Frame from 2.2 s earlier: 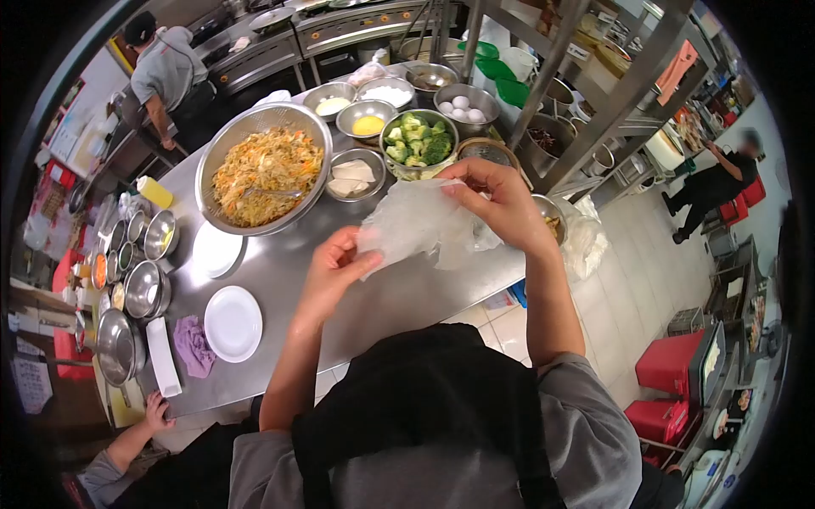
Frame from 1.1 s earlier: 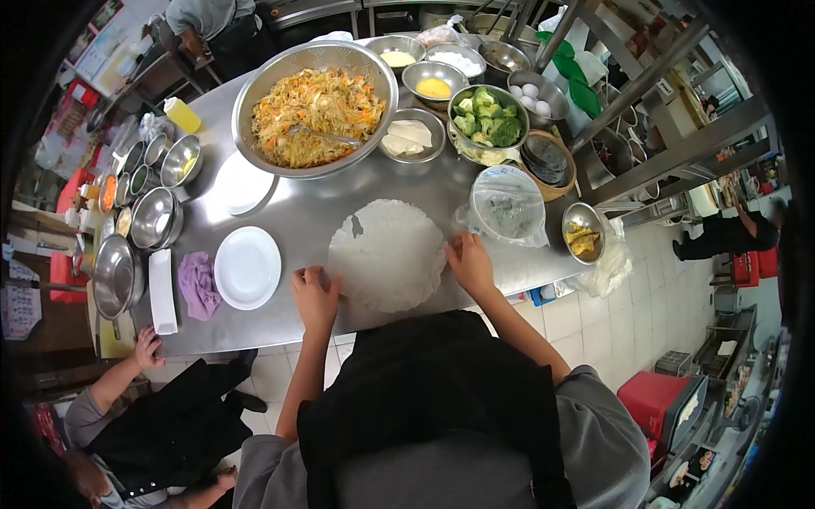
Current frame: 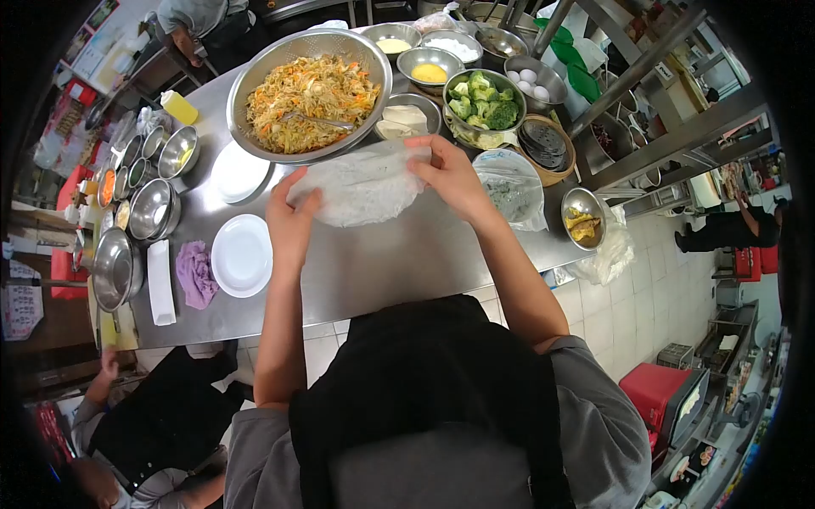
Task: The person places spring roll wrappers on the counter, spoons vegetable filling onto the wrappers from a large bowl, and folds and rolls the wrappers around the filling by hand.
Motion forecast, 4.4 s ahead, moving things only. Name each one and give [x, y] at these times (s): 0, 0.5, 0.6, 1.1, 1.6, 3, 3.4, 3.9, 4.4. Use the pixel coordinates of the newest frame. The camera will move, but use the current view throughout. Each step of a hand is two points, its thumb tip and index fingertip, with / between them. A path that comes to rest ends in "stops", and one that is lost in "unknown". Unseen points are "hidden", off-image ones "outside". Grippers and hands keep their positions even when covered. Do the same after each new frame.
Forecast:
round white spring roll wrapper: [358, 186] [373, 229] [373, 230] [379, 241] stops
metal spoon: [317, 121] [317, 121] [317, 121] [317, 121] [317, 121] [349, 78] [322, 90] [325, 84] [340, 86]
left hand: [317, 196]/[305, 175] [350, 266]/[332, 247] [349, 267]/[332, 248] [347, 279]/[345, 256] [384, 263]/[378, 241] [295, 149]/[287, 157] stops
right hand: [409, 166]/[406, 146] [425, 245]/[421, 231] [422, 247]/[419, 232] [434, 254]/[430, 239] [421, 213]/[417, 205] [376, 94]/[374, 88] [353, 107]/[349, 99] [361, 95]/[359, 87] [372, 97]/[368, 91]

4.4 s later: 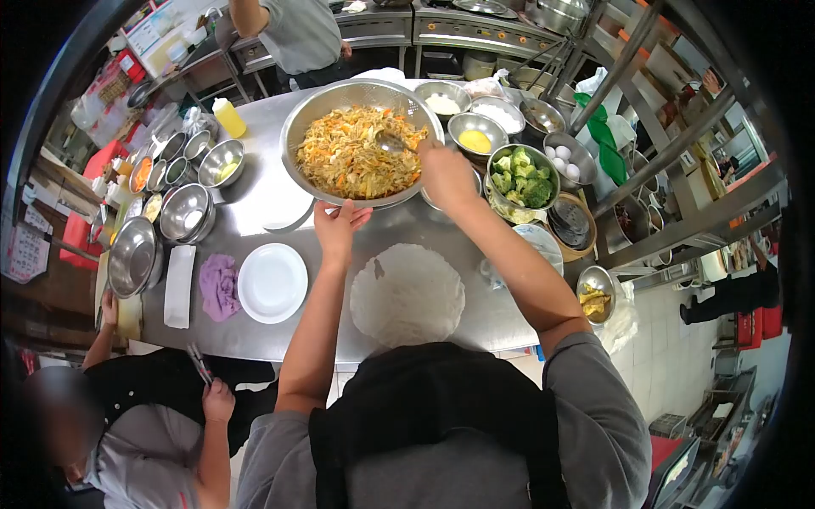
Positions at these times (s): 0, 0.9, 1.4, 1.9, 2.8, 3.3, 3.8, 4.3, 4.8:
metal spoon: [401, 146] [380, 176] [391, 171] [397, 165] [404, 163] [436, 290] [435, 293] [440, 297] [459, 293]
portion of shredded vegetable filling: hidden hidden [359, 163] [363, 155] [370, 155] [408, 297] [412, 303] stops
left hand: [348, 199]/[339, 202] [348, 198]/[341, 202] [348, 198]/[341, 202] [356, 234]/[355, 234] [375, 325]/[370, 298] [376, 335]/[367, 302] [382, 332]/[375, 304] [385, 329]/[382, 300] [397, 330]/[394, 294]
right hand: [430, 164]/[426, 157] [396, 191]/[393, 185] [409, 174]/[406, 177] [415, 168]/[412, 172] [429, 166]/[420, 168] [455, 284]/[450, 287] [455, 295]/[451, 291] [461, 303]/[459, 298] [482, 304]/[479, 298]

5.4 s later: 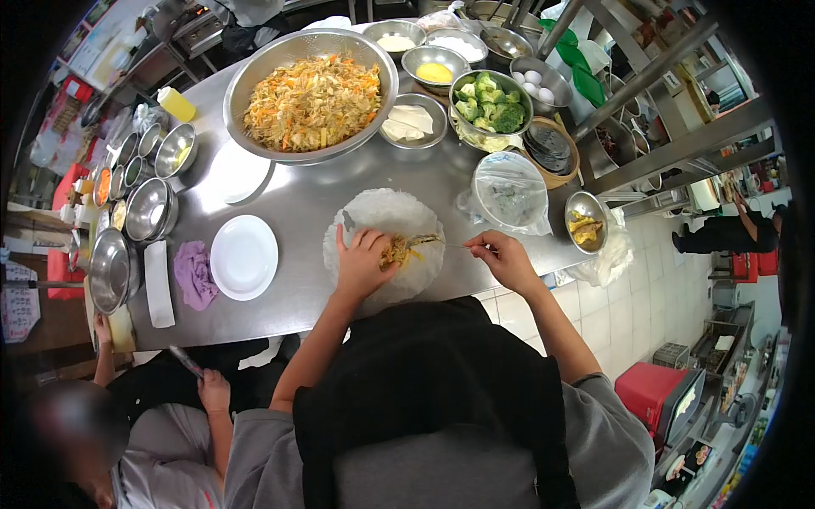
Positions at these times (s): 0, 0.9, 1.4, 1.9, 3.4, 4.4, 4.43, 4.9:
metal spoon: [448, 243] [359, 83] [343, 109] [343, 112] [425, 189] [443, 219] [442, 215] [342, 112]
left hand: [398, 268]/[391, 236] [377, 264]/[367, 249] [362, 255]/[359, 250] [366, 262]/[361, 247] [373, 274]/[356, 248] [405, 255]/[398, 245] [405, 256]/[399, 244] [382, 277]/[373, 241]
right hand: [473, 250]/[469, 246] [385, 100]/[384, 93] [363, 121]/[360, 119] [361, 107]/[361, 114] [459, 186]/[451, 188] [473, 221]/[466, 225] [474, 215]/[465, 218] [366, 120]/[366, 113]

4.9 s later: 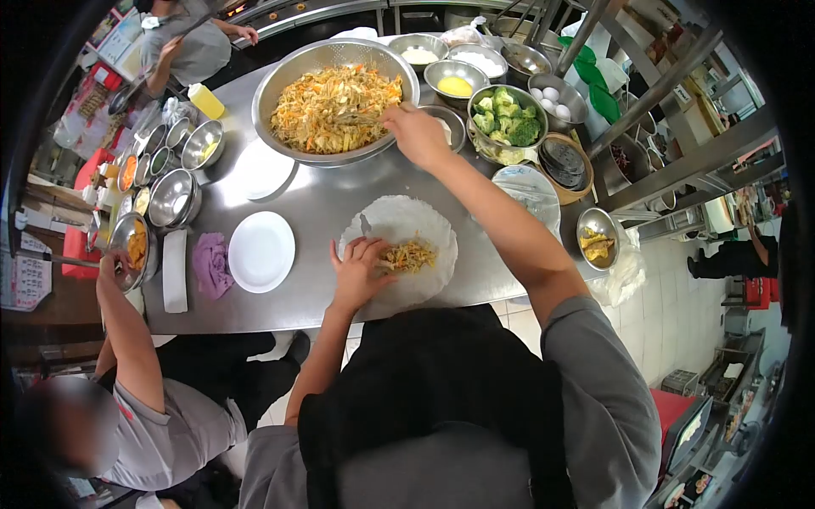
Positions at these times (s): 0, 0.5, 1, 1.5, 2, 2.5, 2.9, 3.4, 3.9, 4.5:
metal spoon: [364, 118] [379, 128] stops
left hand: [394, 280]/[387, 244] [402, 275]/[399, 242] [393, 275]/[391, 252] [382, 276]/[378, 265] [383, 266]/[377, 262] [400, 284]/[389, 245] [413, 270]/[407, 242] [418, 272]/[410, 243] [423, 261]/[418, 245] [404, 283]/[392, 247]
right hand: [386, 127]/[386, 121] [425, 251]/[422, 230] [411, 272]/[403, 251] [421, 265]/[419, 249] [412, 261]/[415, 250] [433, 267]/[428, 248] [427, 259]/[424, 244] [434, 246]/[423, 243] [443, 249]/[435, 238] [432, 266]/[429, 234]

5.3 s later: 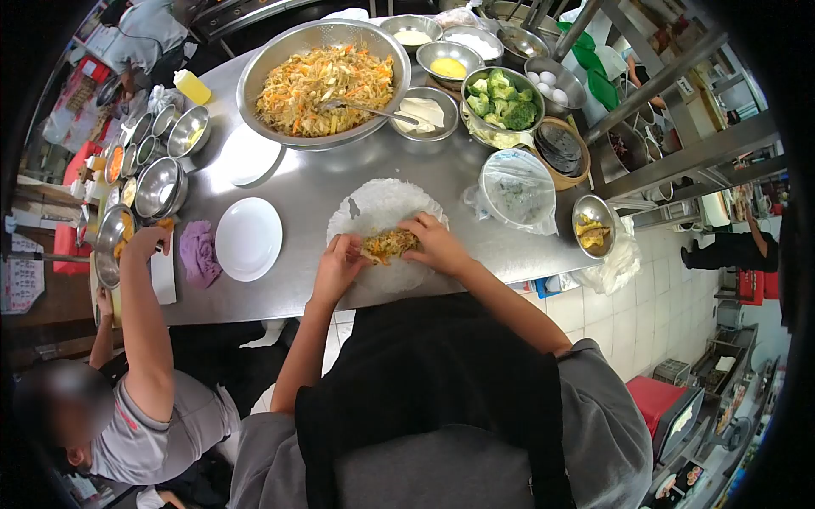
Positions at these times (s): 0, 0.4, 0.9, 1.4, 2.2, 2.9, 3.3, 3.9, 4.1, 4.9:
left hand: [365, 263]/[359, 241] [371, 255]/[363, 248] [381, 262]/[362, 242] [375, 264]/[361, 243] [392, 254]/[391, 230] [382, 267]/[378, 232] [382, 256]/[382, 232] [388, 253]/[386, 232] [401, 243]/[400, 235] [401, 252]/[404, 227]
right hand: [406, 258]/[399, 227] [407, 255]/[402, 231] [408, 256]/[406, 229] [427, 181]/[431, 168] [406, 251]/[402, 230] [412, 253]/[406, 227] [404, 251]/[395, 232] [412, 239]/[410, 230] [412, 238]/[414, 233] [422, 247]/[417, 225]

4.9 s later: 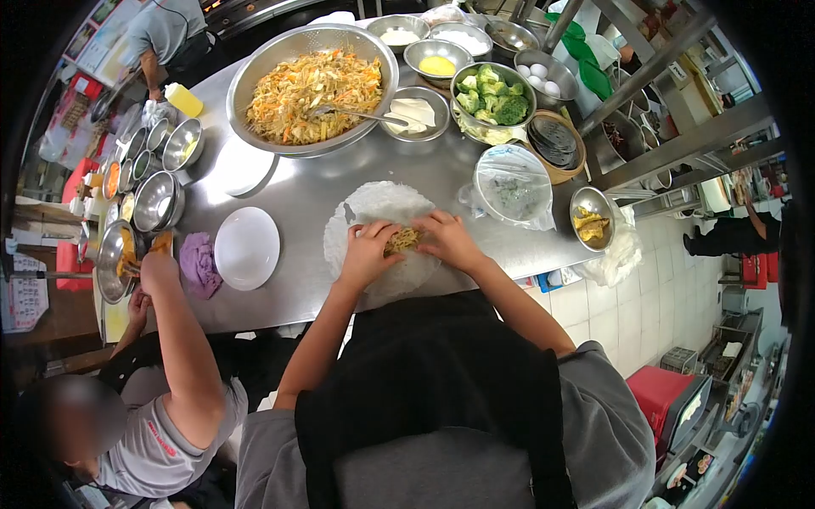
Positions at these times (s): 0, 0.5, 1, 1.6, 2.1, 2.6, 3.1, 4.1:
left hand: [397, 255]/[399, 229] [387, 259]/[385, 233] [372, 266]/[367, 234] [372, 269]/[368, 236] [365, 263]/[363, 235] [370, 265]/[364, 236] [407, 252]/[404, 226] [413, 248]/[409, 231]
right hand: [419, 249]/[413, 226] [413, 250]/[406, 230] [417, 251]/[411, 230] [413, 253]/[404, 231] [420, 242]/[409, 225] [420, 241]/[413, 228] [422, 238]/[417, 227] [435, 229]/[441, 221]

